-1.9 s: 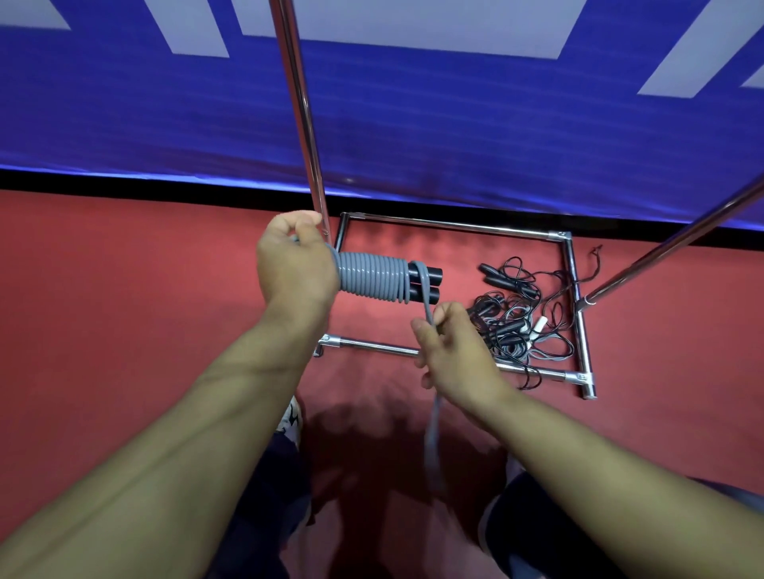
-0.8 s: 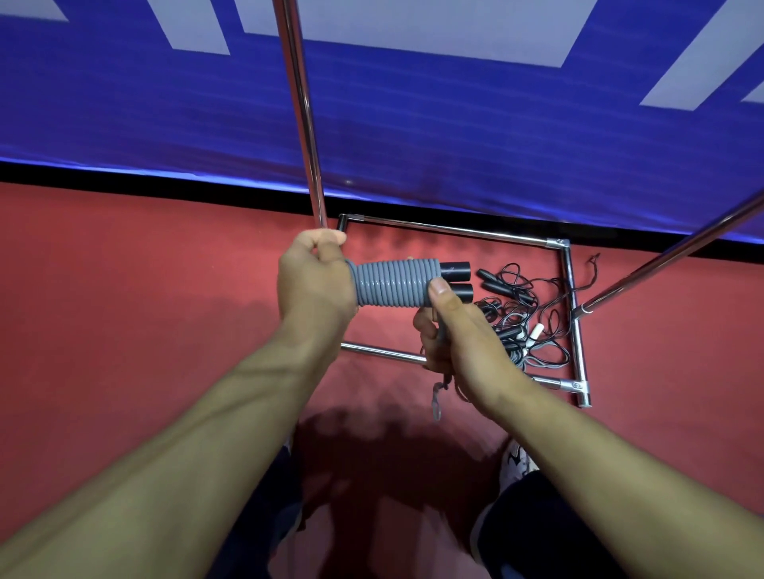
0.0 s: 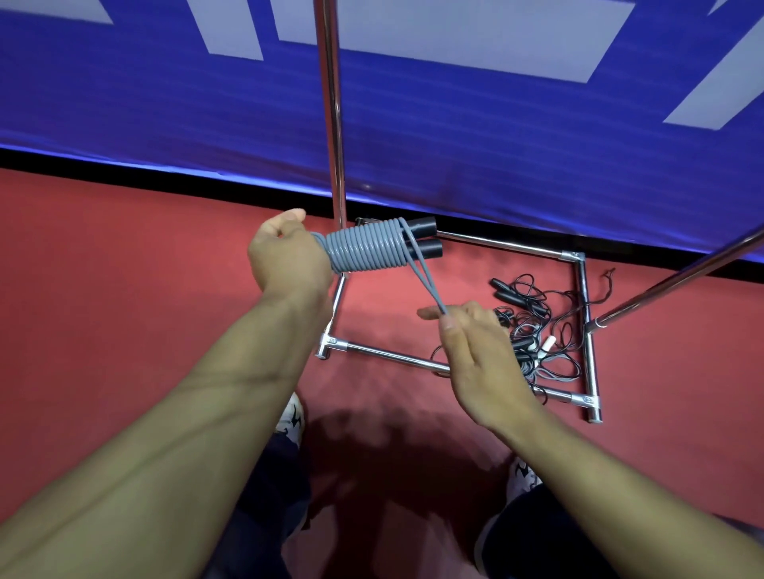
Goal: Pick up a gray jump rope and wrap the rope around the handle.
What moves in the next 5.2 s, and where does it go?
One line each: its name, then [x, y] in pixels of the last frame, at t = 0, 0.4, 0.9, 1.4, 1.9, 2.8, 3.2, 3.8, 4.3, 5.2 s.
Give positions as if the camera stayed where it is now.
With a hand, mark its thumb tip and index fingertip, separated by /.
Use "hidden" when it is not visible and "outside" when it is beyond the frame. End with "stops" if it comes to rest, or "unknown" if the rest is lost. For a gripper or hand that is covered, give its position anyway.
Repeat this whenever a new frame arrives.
gray jump rope with black handles: [372, 245] [404, 270] [424, 310] [397, 285] [404, 277] [415, 284] [422, 284] [376, 257] [406, 278] [416, 315]
left hand: [290, 222]/[308, 212] [334, 231]/[353, 226] [373, 236]/[395, 247] [315, 215]/[336, 210] [315, 222]/[336, 215] [331, 245]/[351, 239] [343, 217]/[364, 221] [282, 237]/[298, 217] [315, 230]/[338, 222] [361, 246]/[382, 254]
right hand: [442, 317]/[414, 319] [454, 318]/[438, 329] [485, 292]/[477, 282] [450, 329]/[435, 311] [444, 314]/[426, 326] [474, 275]/[442, 290] [466, 273]/[455, 307] [456, 302]/[437, 296] [433, 335]/[415, 349] [463, 336]/[449, 316]

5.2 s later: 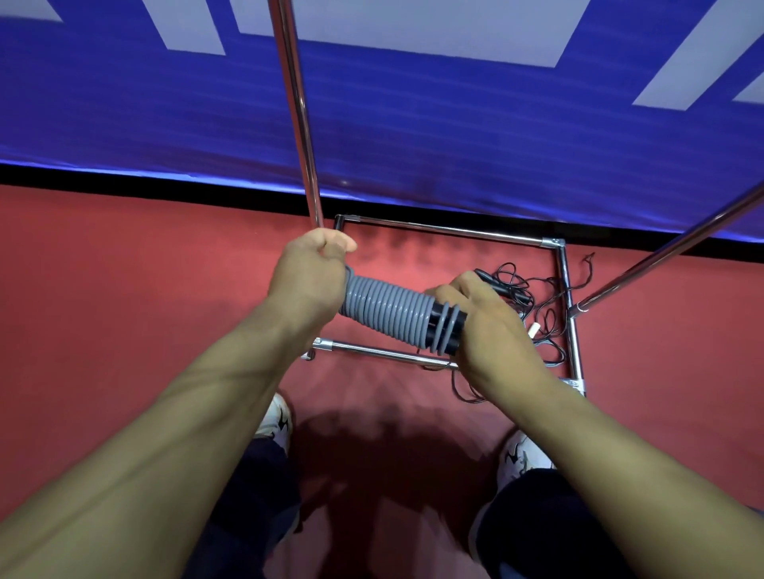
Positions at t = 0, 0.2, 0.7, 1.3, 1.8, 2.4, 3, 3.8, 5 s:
gray jump rope with black handles: [392, 310] [399, 329] [425, 384] [415, 403] [432, 378] [425, 358] [429, 363] [441, 350] [432, 363]
left hand: [332, 242]/[354, 250] [351, 250]/[370, 261] [411, 282]/[423, 301] [404, 299]/[418, 311] [401, 275]/[407, 284] [414, 280]/[412, 296] [419, 257]/[416, 287] [433, 277]/[443, 267] [446, 241]/[452, 271]
right hand: [441, 329]/[425, 310] [446, 290]/[449, 278] [445, 341]/[442, 335] [442, 341]/[430, 323] [441, 278]/[427, 292] [425, 280]/[413, 250] [433, 280]/[434, 278] [439, 283]/[435, 276] [456, 265]/[456, 267]

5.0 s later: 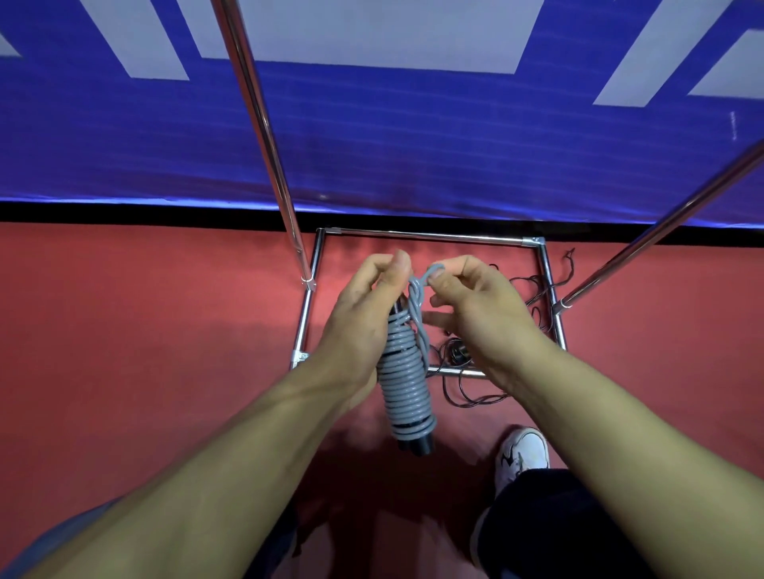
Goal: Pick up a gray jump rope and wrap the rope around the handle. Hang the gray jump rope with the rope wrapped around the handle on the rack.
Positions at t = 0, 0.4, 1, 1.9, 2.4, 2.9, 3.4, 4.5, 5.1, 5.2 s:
gray jump rope with black handles: [406, 376] [418, 405] [373, 344] [408, 314] [628, 428] outside hidden outside outside outside
left hand: [408, 254]/[418, 283] [435, 311]/[455, 322] [327, 243]/[351, 265] [351, 237]/[380, 235] unknown
right hand: [426, 275]/[424, 278] [426, 268]/[428, 267] [410, 288]/[387, 309] [418, 303]/[441, 295] unknown

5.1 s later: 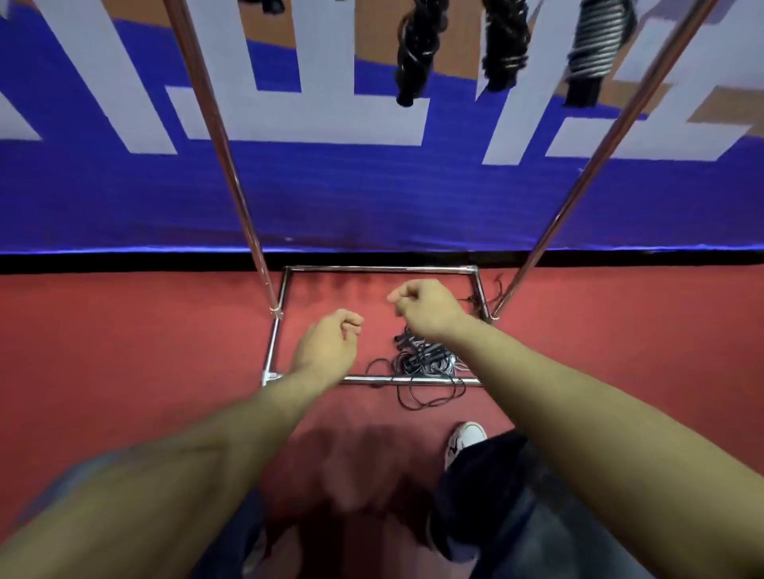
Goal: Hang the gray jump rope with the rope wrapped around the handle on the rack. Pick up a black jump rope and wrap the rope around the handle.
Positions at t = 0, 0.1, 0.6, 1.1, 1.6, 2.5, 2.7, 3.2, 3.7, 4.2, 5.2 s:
black jump rope: [406, 341] [406, 341] [406, 341] [398, 333] [393, 234] [338, 318] [331, 306] [331, 298] [323, 288] [342, 289] [322, 287]
left hand: [350, 329]/[366, 328] [349, 344]/[365, 341] [364, 354]/[373, 351] [351, 365]/[360, 360] [344, 291]/[354, 277] [337, 293]/[351, 305] [332, 274]/[358, 290] [327, 265]/[341, 289] [314, 266]/[335, 283] [333, 282]/[356, 284] [336, 283]/[338, 292]
right hand: [399, 300]/[389, 307] [393, 326]/[387, 333] [407, 345]/[401, 343] [406, 325]/[400, 323] [389, 237]/[383, 226] [341, 333]/[326, 307] [329, 313]/[329, 285] [348, 332]/[365, 323] [333, 278]/[327, 298] [328, 310]/[341, 309] [337, 319]/[329, 312]

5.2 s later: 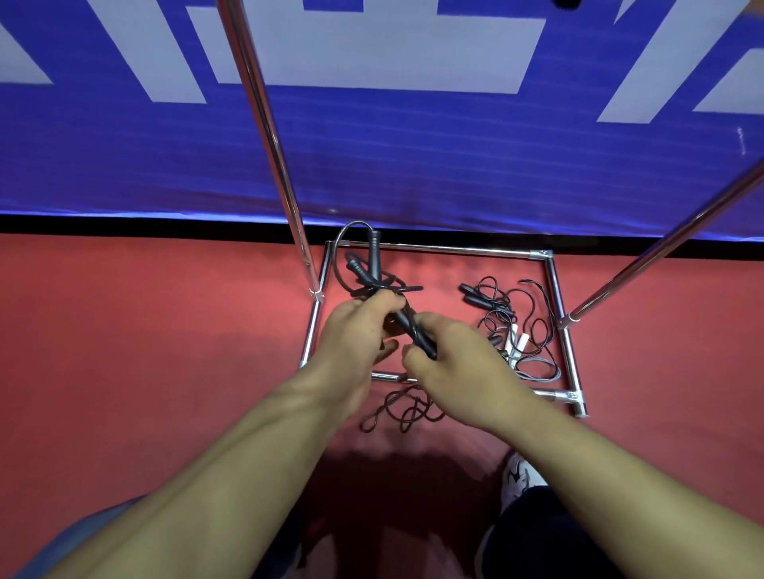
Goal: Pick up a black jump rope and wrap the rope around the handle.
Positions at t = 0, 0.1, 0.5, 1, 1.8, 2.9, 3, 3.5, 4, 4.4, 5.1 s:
black jump rope: [388, 301] [383, 296] [365, 287] [405, 320] [341, 314] [371, 360] [364, 371] [341, 421] hidden hidden hidden
left hand: [407, 296]/[408, 308] [400, 292]/[400, 305] [384, 290]/[392, 291] [444, 322]/[410, 360] [353, 264]/[365, 269] [413, 335]/[416, 338] [423, 336]/[411, 346] [420, 361]/[361, 357] unknown
right hand: [406, 347]/[394, 335] [409, 347]/[413, 323] [439, 315]/[444, 312] [434, 299]/[434, 295] [397, 372]/[422, 378] [398, 348]/[430, 249] [395, 345]/[395, 291] [536, 269]/[554, 232] unknown

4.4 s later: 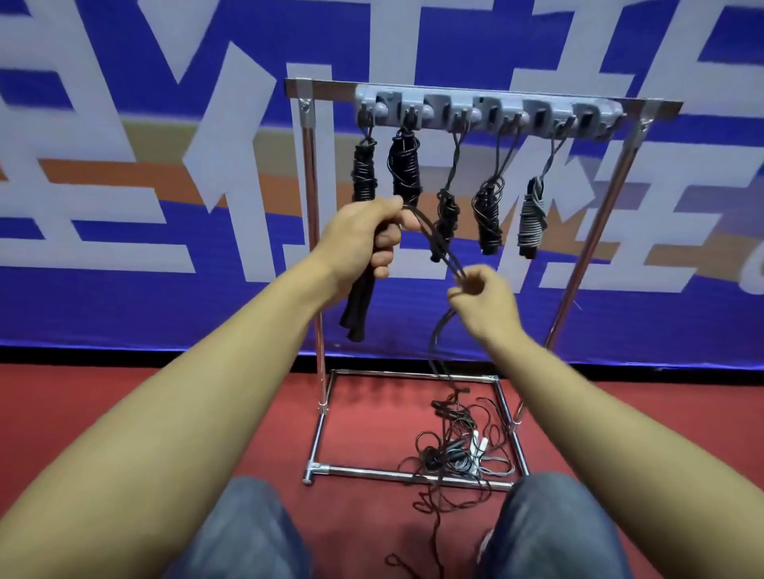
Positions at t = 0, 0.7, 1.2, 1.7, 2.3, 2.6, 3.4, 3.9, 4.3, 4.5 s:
black jump rope: [362, 286] [320, 300] [343, 389] [360, 412] [375, 378] [369, 383] [380, 386] [395, 364] [408, 369] [404, 367]
left hand: [397, 199]/[413, 228] [325, 259]/[342, 254] [354, 335]/[370, 342] [389, 368]/[393, 374] [389, 372]/[386, 375] [389, 378]/[379, 387] [366, 376]/[383, 377] [370, 350]/[383, 350] [407, 364]/[406, 361] [386, 344]/[391, 360]
right hand: [450, 292]/[453, 281] [487, 175]/[495, 176] [453, 428]/[454, 388] [411, 383]/[404, 380] [429, 370]/[427, 362] [421, 369]/[417, 364] [409, 367]/[409, 380] [407, 359]/[389, 372] [413, 360]/[407, 369] [407, 358]/[405, 368]

